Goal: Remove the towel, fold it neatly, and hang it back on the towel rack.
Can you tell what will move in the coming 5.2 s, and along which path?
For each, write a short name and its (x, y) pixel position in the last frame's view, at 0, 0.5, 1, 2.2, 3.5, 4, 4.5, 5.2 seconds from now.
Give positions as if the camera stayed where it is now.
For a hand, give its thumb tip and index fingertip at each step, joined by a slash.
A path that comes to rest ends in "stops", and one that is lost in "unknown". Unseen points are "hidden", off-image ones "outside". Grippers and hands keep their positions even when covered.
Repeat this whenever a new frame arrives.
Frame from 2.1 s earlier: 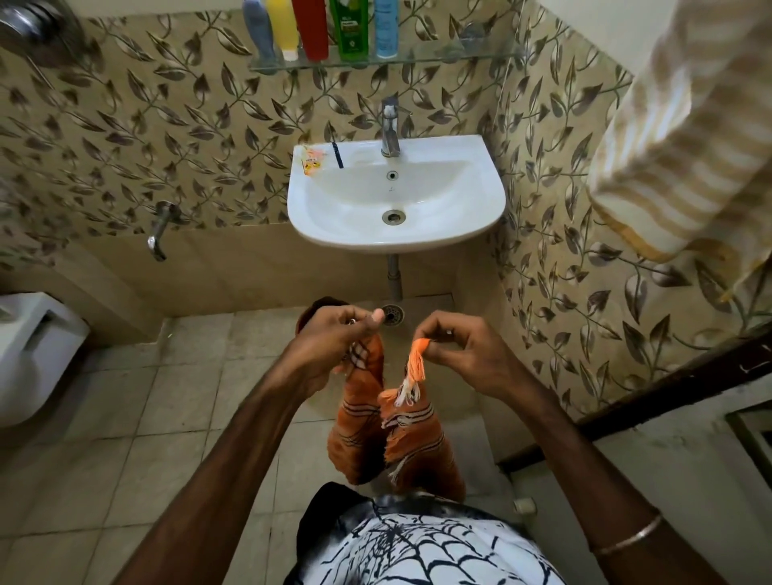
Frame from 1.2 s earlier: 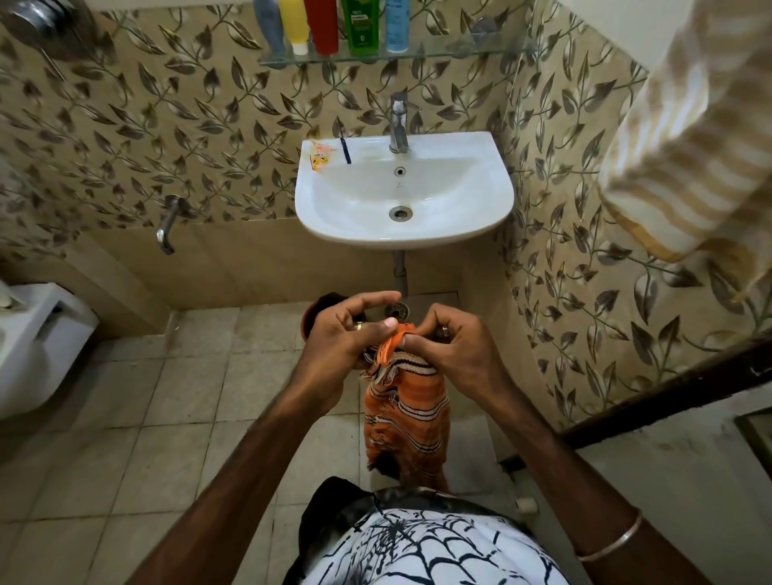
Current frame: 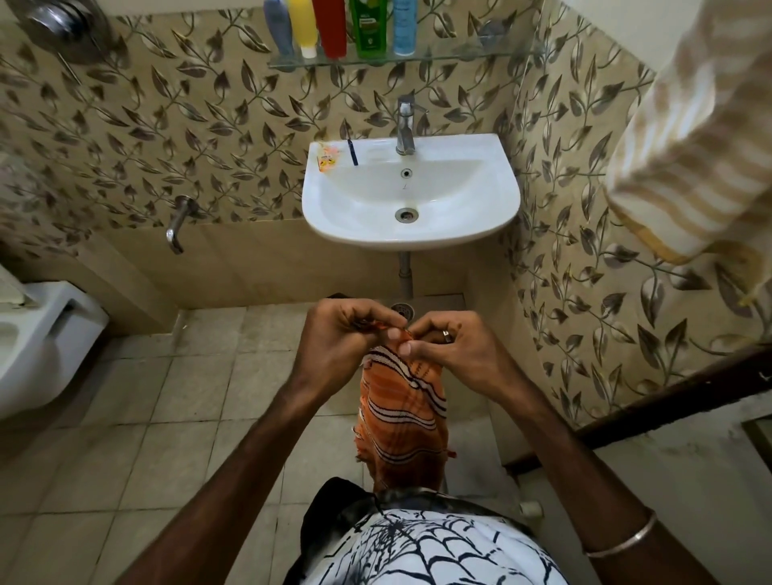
orange striped towel: (402, 413) (401, 406) (395, 397) (389, 409) (388, 415) (390, 413) (373, 409) (375, 395)
left hand: (393, 332)/(400, 320) (389, 324)/(406, 310) (383, 314)/(396, 297) (397, 346)/(401, 339) (411, 388)/(401, 345) (400, 356)/(394, 347) (367, 360)/(371, 352) (333, 355)/(339, 342)
right hand: (402, 349)/(402, 337) (408, 361)/(405, 351) (408, 359)/(411, 346) (399, 357)/(408, 348) (396, 363)/(397, 361) (394, 373)/(398, 360) (402, 383)/(405, 369) (405, 359)/(410, 351)

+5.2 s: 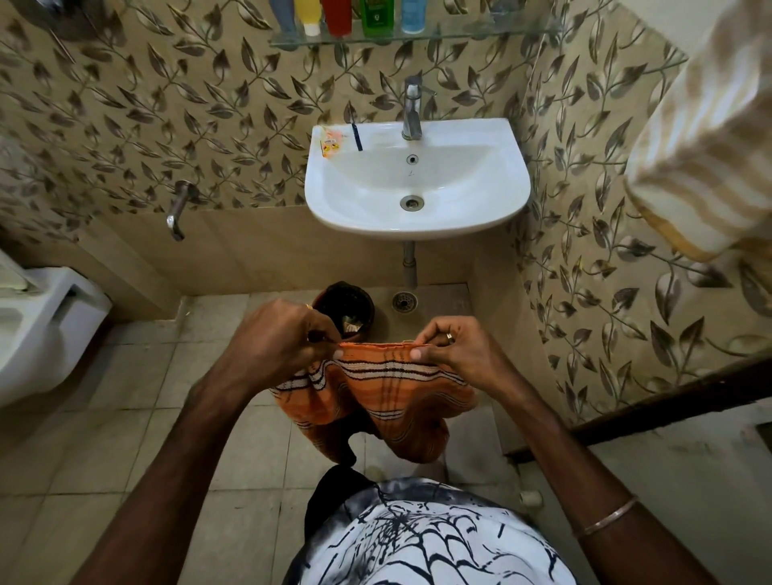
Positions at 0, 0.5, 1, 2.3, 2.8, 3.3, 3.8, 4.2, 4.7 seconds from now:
orange striped towel: (380, 392) (400, 416) (399, 413) (398, 419) (404, 423) (386, 416) (392, 417) (408, 423) (385, 416)
left hand: (338, 352)/(344, 338) (411, 380)/(415, 343) (391, 371)/(395, 359) (407, 394)/(416, 313) (403, 370)/(417, 364) (370, 364)/(381, 357) (389, 386)/(390, 321) (413, 382)/(413, 375) (379, 373)/(387, 360)
right hand: (411, 355)/(417, 347) (405, 367)/(409, 359) (416, 377)/(413, 359) (404, 379)/(414, 366) (412, 393)/(411, 371) (434, 379)/(436, 367) (423, 372)/(428, 364) (422, 388)/(424, 376) (439, 375)/(442, 367)

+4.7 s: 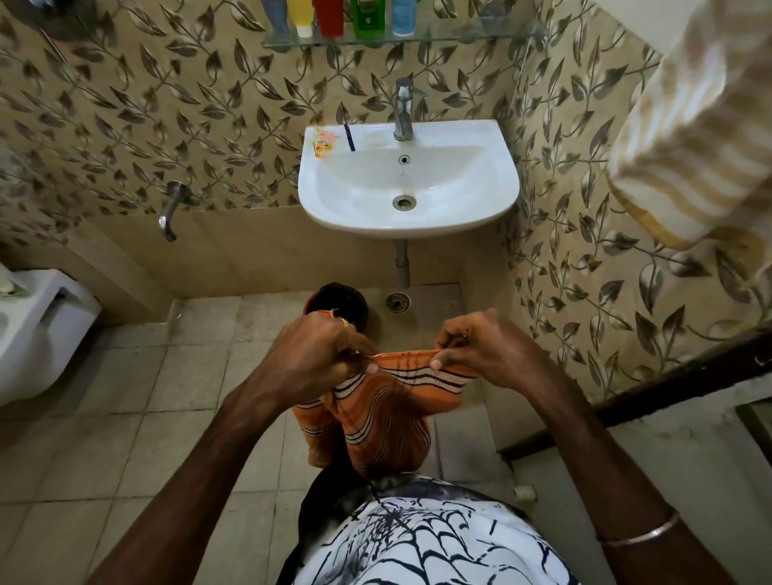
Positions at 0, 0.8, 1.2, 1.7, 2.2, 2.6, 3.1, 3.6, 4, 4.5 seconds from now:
orange striped towel: (380, 404) (362, 392) (373, 378) (383, 379) (376, 390) (393, 389) (406, 385) (405, 396) (389, 392) (376, 387)
left hand: (374, 361)/(381, 349) (349, 353)/(355, 338) (330, 288)/(318, 286) (355, 320)/(347, 299) (367, 339)/(367, 294) (365, 320)/(367, 316) (384, 303)/(401, 301) (389, 322)/(400, 314) (367, 321)/(385, 315) (347, 301)/(357, 295)
right hand: (432, 364)/(436, 355) (450, 335)/(450, 332) (481, 326)/(473, 321) (425, 361)/(404, 347) (374, 343)/(367, 331) (389, 329)/(386, 322) (395, 314)/(395, 304) (387, 331)/(392, 297) (391, 356)/(389, 334) (392, 352)/(388, 338)

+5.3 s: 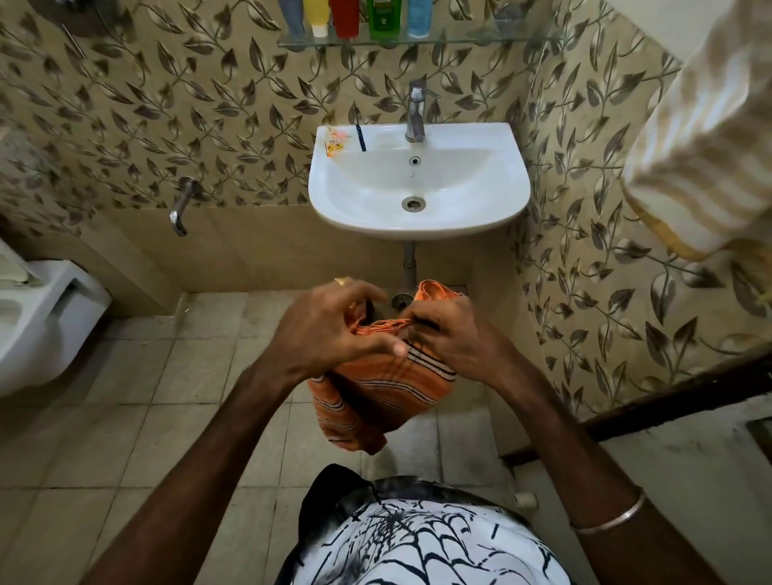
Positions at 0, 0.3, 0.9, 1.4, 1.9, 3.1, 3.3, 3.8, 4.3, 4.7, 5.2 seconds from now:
orange striped towel: (380, 384) (382, 383) (367, 360) (367, 359) (379, 374) (399, 324) (411, 332) (413, 313) (413, 307) (412, 323) (388, 328)
left hand: (405, 344)/(383, 305) (391, 336)/(378, 331) (358, 315)/(354, 304) (358, 329)/(347, 302) (339, 336)/(329, 328) (296, 263)/(298, 258) (283, 255)/(283, 250) (295, 261)/(297, 254) stops
right hand: (403, 327)/(396, 328) (414, 340)/(409, 336) (450, 324)/(433, 276) (470, 305)/(465, 286) (475, 308)/(476, 300) (496, 245)/(490, 243) (481, 269)/(467, 272) (493, 234)/(482, 244) (497, 223)/(490, 233) (498, 233)/(491, 251) (499, 254)/(494, 248)

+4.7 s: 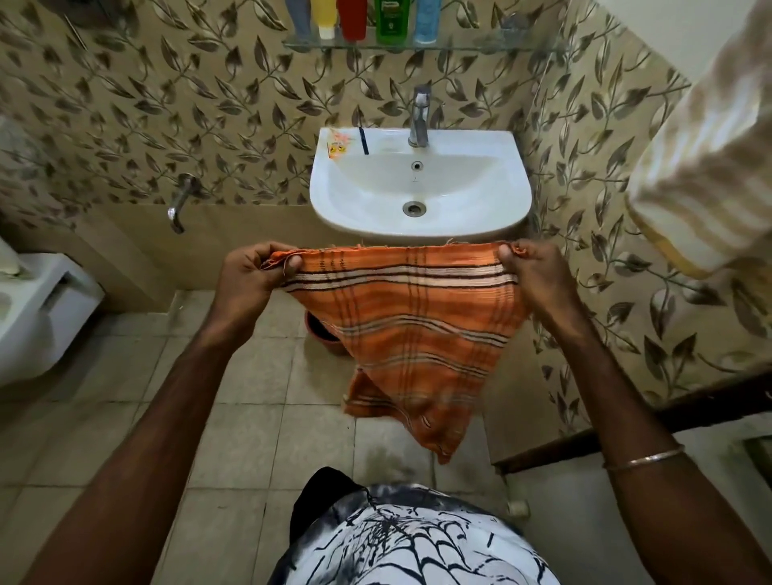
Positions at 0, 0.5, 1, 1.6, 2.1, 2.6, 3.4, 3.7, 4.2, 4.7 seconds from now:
orange striped towel: (413, 332) (388, 336) (388, 329) (392, 380) (402, 355) (402, 364) (367, 312) (382, 305) (414, 294) (391, 327)
left hand: (299, 260)/(304, 255) (295, 261)/(300, 258) (325, 299)/(330, 291) (367, 350)/(367, 347) (364, 299)/(373, 288) (376, 292)/(384, 279) (339, 253)/(335, 217) (348, 310)/(353, 255) (386, 267)/(389, 245) (325, 248)/(372, 257)
right hand: (501, 243)/(494, 261) (502, 265)/(497, 258) (512, 264)/(504, 263) (451, 305)/(487, 268) (453, 356)/(408, 284) (448, 350)/(391, 290) (418, 286)/(408, 269) (409, 258)/(401, 252) (497, 205)/(456, 238) (430, 295)/(409, 279)

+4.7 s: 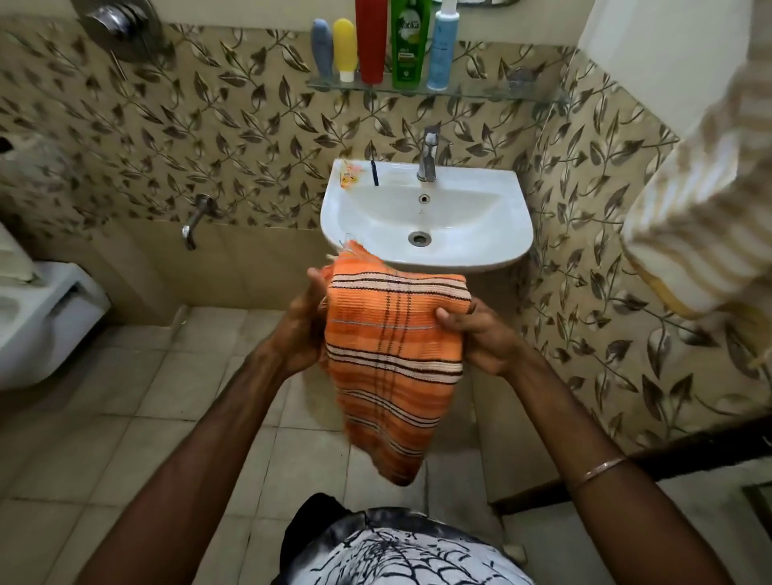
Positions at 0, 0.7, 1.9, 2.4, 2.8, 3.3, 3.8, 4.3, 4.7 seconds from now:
orange striped towel: (393, 350) (391, 359) (382, 369) (413, 352) (459, 252) (532, 40) outside outside outside
left hand: (335, 270)/(378, 281) (382, 349)/(394, 317) (353, 352)/(373, 336) (375, 305)/(381, 299) (401, 218)/(418, 180) (498, 38)/outside outside outside outside
right hand: (432, 320)/(412, 305) (467, 314)/(432, 327) (437, 342)/(411, 306) (455, 305)/(448, 288) (516, 244)/(509, 194) (571, 36)/outside outside outside outside

